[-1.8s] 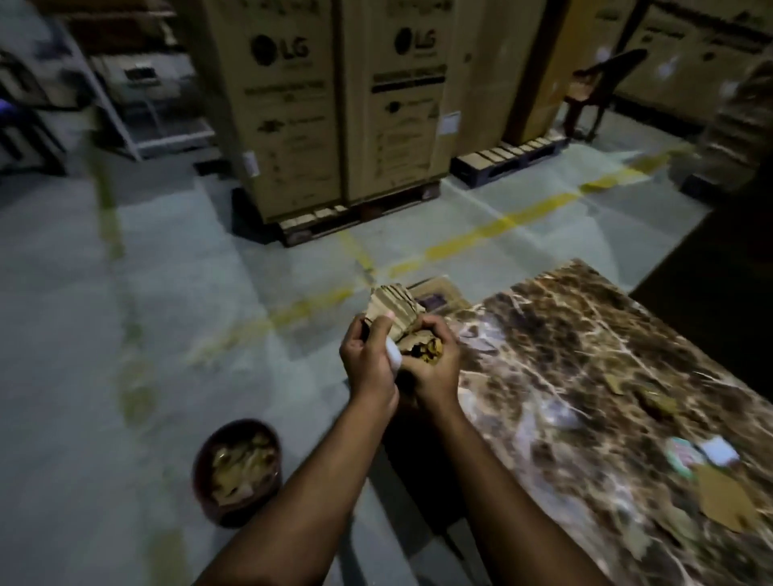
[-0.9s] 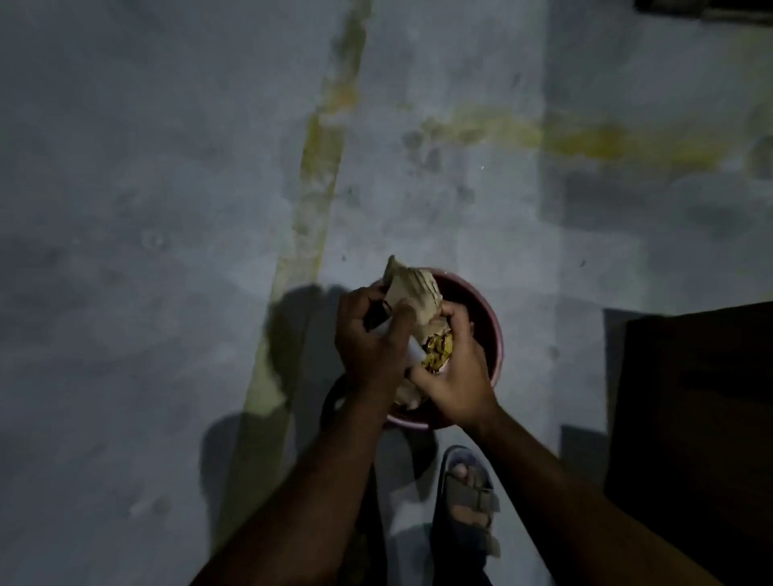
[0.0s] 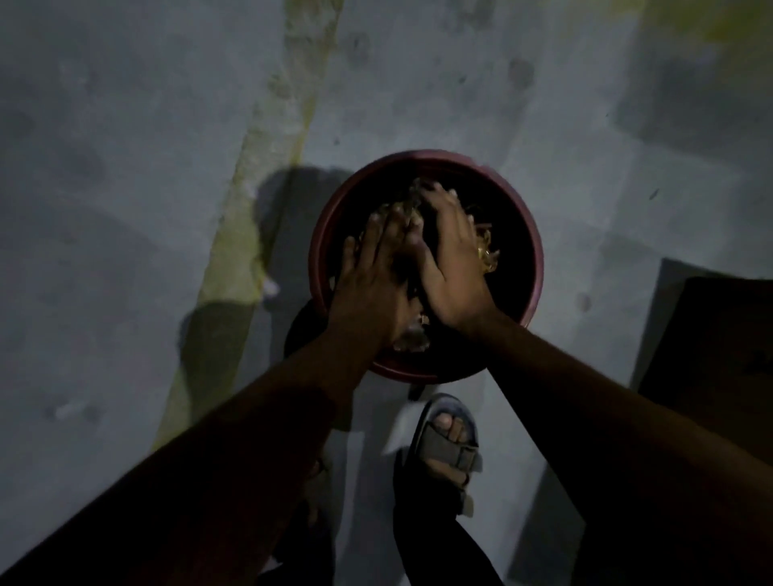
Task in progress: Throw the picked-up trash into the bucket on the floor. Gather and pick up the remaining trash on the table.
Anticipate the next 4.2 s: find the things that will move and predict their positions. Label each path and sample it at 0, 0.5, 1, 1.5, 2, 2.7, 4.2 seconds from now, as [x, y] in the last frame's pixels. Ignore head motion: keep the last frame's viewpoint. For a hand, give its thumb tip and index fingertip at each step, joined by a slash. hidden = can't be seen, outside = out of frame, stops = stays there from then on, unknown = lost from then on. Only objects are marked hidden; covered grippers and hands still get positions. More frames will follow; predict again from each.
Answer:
left hand: [424, 290]/[408, 218] [426, 290]/[381, 222] [411, 291]/[417, 257] [466, 428]/[411, 171] unknown
right hand: [413, 232]/[422, 196] [432, 253]/[415, 208] [447, 272]/[447, 258] [542, 393]/[533, 137] unknown

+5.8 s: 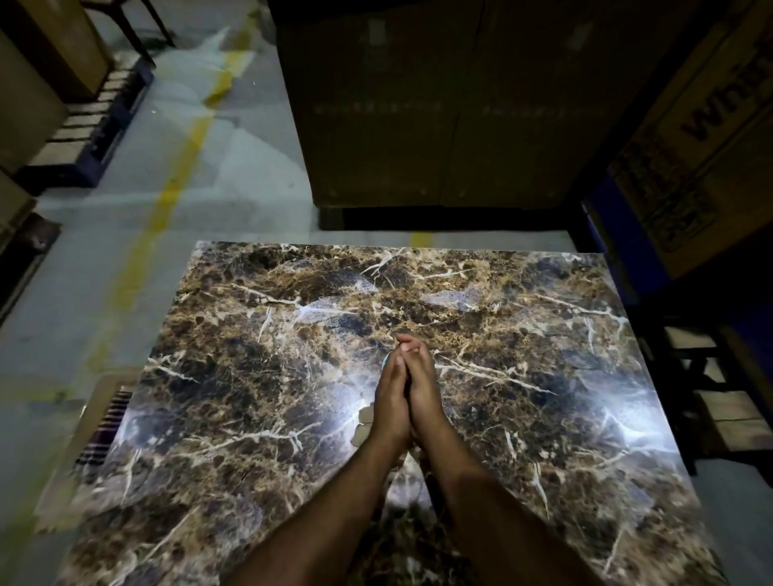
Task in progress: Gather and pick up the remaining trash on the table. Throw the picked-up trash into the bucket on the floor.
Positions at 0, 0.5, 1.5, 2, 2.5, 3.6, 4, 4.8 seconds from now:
small bunch of cardboard scraps and crumpled tape: [367, 423] [426, 405] [416, 411] [312, 470] outside outside stops
left hand: [413, 350]/[413, 344] [405, 401]/[388, 360] [417, 406]/[437, 409] [288, 517]/[297, 499] outside outside outside outside

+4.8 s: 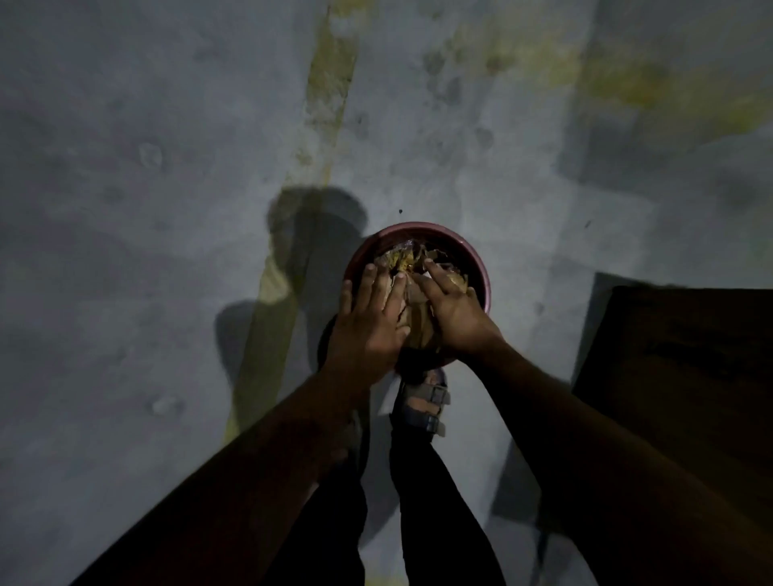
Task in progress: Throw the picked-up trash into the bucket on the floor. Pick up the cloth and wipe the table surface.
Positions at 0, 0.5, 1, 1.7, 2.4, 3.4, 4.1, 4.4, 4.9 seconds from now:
left hand: [404, 331]/[395, 278] outside unknown
right hand: [411, 335]/[416, 272] outside/[750, 556] unknown

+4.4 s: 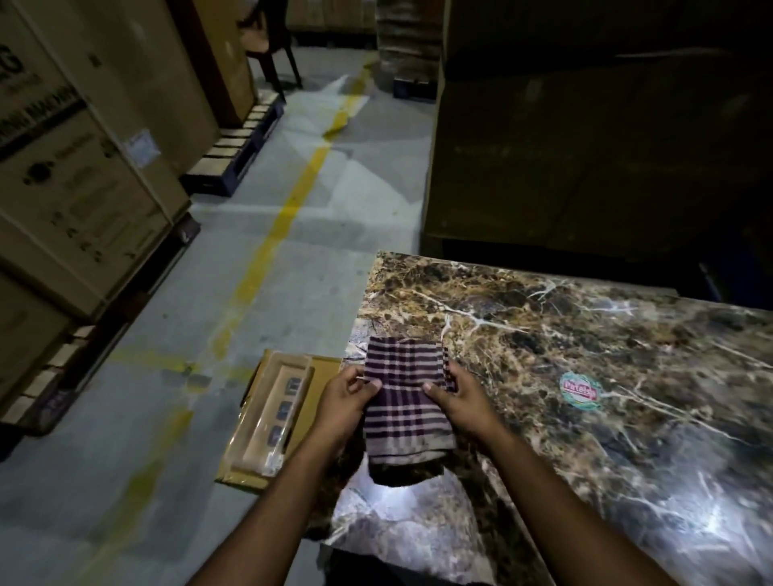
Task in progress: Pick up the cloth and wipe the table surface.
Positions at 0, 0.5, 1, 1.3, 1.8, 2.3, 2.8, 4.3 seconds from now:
purple and white checked cloth: [406, 400] [398, 359] [419, 302] [420, 301] [420, 280] [406, 281] [389, 332] [361, 469]
left hand: [379, 383]/[382, 374] [370, 338]/[381, 319] [395, 295]/[385, 268] [387, 311]/[385, 291] [369, 321]/[380, 292] [353, 366]/[367, 337] [343, 383]/[350, 362] [279, 542]/[288, 502]
right hand: [421, 382]/[424, 363] [416, 342]/[416, 325] [444, 295]/[461, 282] [405, 297]/[412, 274] [396, 274]/[409, 252] [383, 276]/[387, 257] [364, 332]/[369, 307] [317, 482]/[329, 440]

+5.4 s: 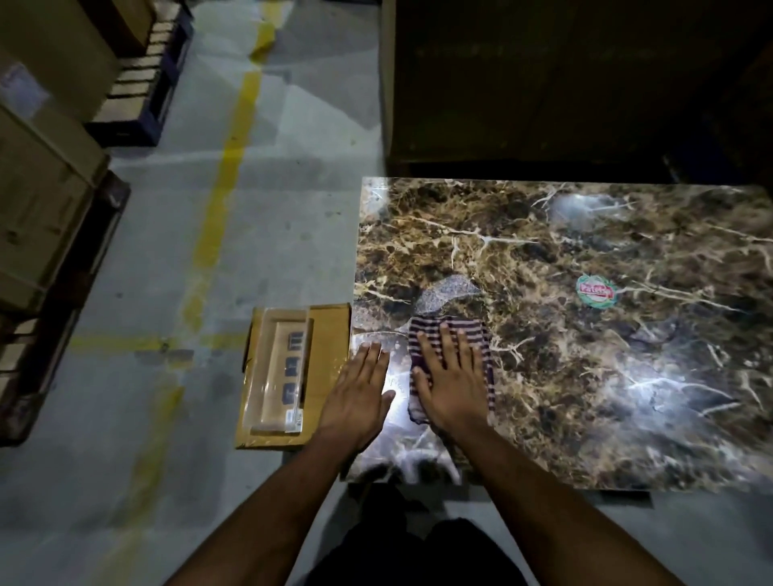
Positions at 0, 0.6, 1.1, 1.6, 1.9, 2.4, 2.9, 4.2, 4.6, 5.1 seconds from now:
purple and white checked cloth: [451, 366] [467, 299] [455, 221] [435, 204] [439, 206] [473, 253] [493, 306] [535, 398] [538, 333] [528, 257]
left hand: [392, 386]/[383, 346] [413, 303]/[398, 276] [409, 252]/[400, 229] [407, 222]/[397, 200] [412, 243]/[399, 218] [430, 290]/[419, 258] [441, 347]/[429, 311] [472, 390]/[463, 353] [484, 335]/[471, 302] [492, 280]/[479, 250]
right hand: [420, 368]/[427, 335] [439, 304]/[441, 275] [430, 222]/[434, 199] [413, 209]/[409, 187] [415, 211]/[413, 188] [450, 259]/[446, 235] [465, 307]/[466, 280] [505, 402]/[505, 365] [510, 336]/[511, 305] [501, 256]/[503, 232]

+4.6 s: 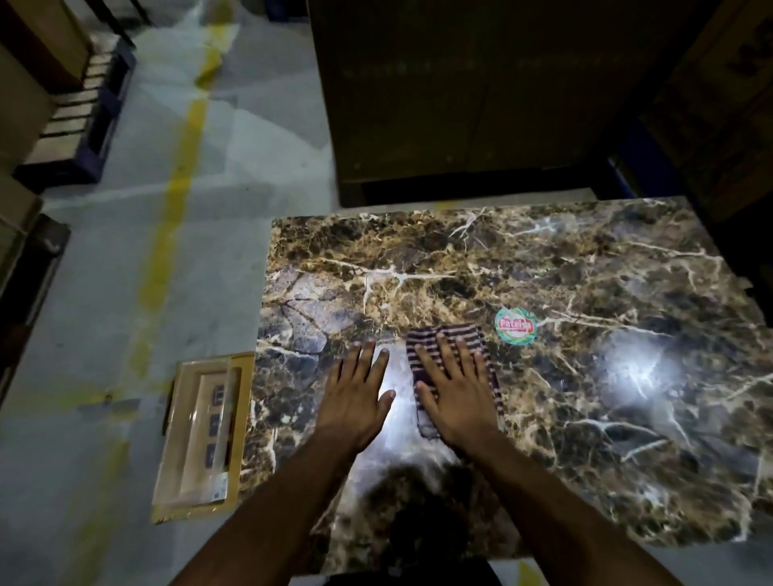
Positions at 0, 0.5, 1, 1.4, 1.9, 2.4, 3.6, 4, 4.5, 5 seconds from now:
purple and white checked cloth: [452, 378] [443, 292] [444, 255] [464, 242] [480, 280] [498, 376] [571, 477] [574, 405] [549, 328] [558, 264]
left hand: [392, 387]/[381, 349] [403, 322]/[390, 290] [405, 274]/[391, 249] [409, 260]/[398, 236] [423, 307]/[419, 280] [438, 378]/[434, 343] [481, 485]/[472, 439] [493, 424]/[480, 387] [501, 334]/[490, 304] [499, 280]/[491, 258]
right hand: [423, 384]/[424, 349] [414, 294]/[418, 267] [417, 259]/[418, 232] [440, 246]/[438, 222] [453, 282]/[454, 257] [471, 384]/[468, 349] [536, 474]/[537, 430] [542, 405]/[542, 369] [521, 327]/[518, 297] [534, 264]/[529, 240]

